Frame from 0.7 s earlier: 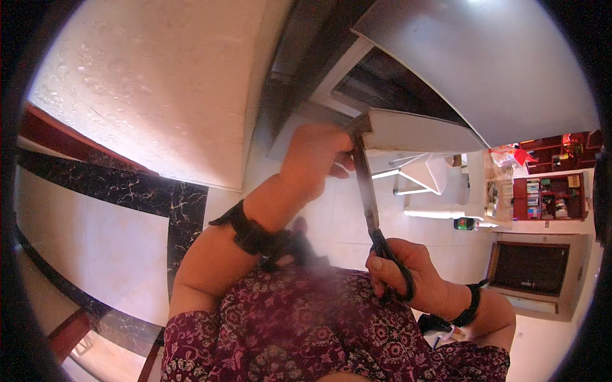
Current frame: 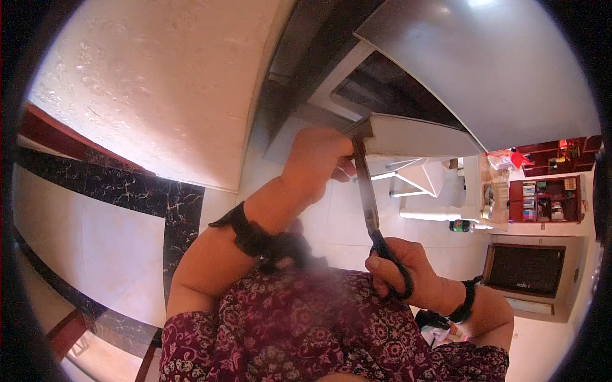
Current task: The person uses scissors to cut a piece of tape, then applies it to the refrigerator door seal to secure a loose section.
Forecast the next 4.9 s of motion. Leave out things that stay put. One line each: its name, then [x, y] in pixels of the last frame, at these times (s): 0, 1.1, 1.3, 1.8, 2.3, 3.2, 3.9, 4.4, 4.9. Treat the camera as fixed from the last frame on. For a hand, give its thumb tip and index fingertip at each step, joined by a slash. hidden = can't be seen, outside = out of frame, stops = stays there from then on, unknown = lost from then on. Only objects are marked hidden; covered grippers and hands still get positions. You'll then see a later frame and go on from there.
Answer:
black-handled scissors: [373, 225] [418, 91] [414, 86] [416, 81] stops
grey lower refrigerator door: [406, 137] [374, 139] [373, 135] [371, 131] [372, 130] [373, 135] stops
piece of brownish tape: [359, 134] [347, 132] [345, 127] [344, 122] [343, 123] [345, 129] stops
left hand: [355, 142]/[357, 158] [357, 180]/[346, 142] [362, 168]/[343, 134] [343, 140]/[339, 122] [346, 137]/[343, 121] [347, 145]/[345, 130] [343, 127]/[346, 131] [341, 157]/[338, 136] [348, 153]/[341, 127]
right hand: [369, 261]/[376, 268] [402, 118]/[411, 113] [400, 115]/[410, 108] [401, 106]/[410, 102] [401, 106]/[409, 102] [402, 112]/[412, 108] [403, 112]/[413, 105] [406, 114]/[415, 105] [403, 110]/[411, 103]

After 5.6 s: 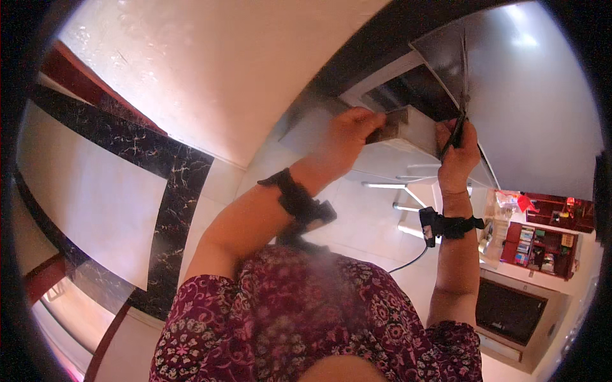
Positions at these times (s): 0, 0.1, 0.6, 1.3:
black-handled scissors: [465, 102] [465, 101] [467, 100] [415, 120]
left hand: [379, 125]/[378, 128] [369, 122]/[373, 126] [374, 143]/[378, 123] [238, 228]/[242, 226]
right hand: [444, 125]/[452, 126] [443, 126]/[452, 125] [444, 122]/[454, 119] [425, 138]/[432, 126]

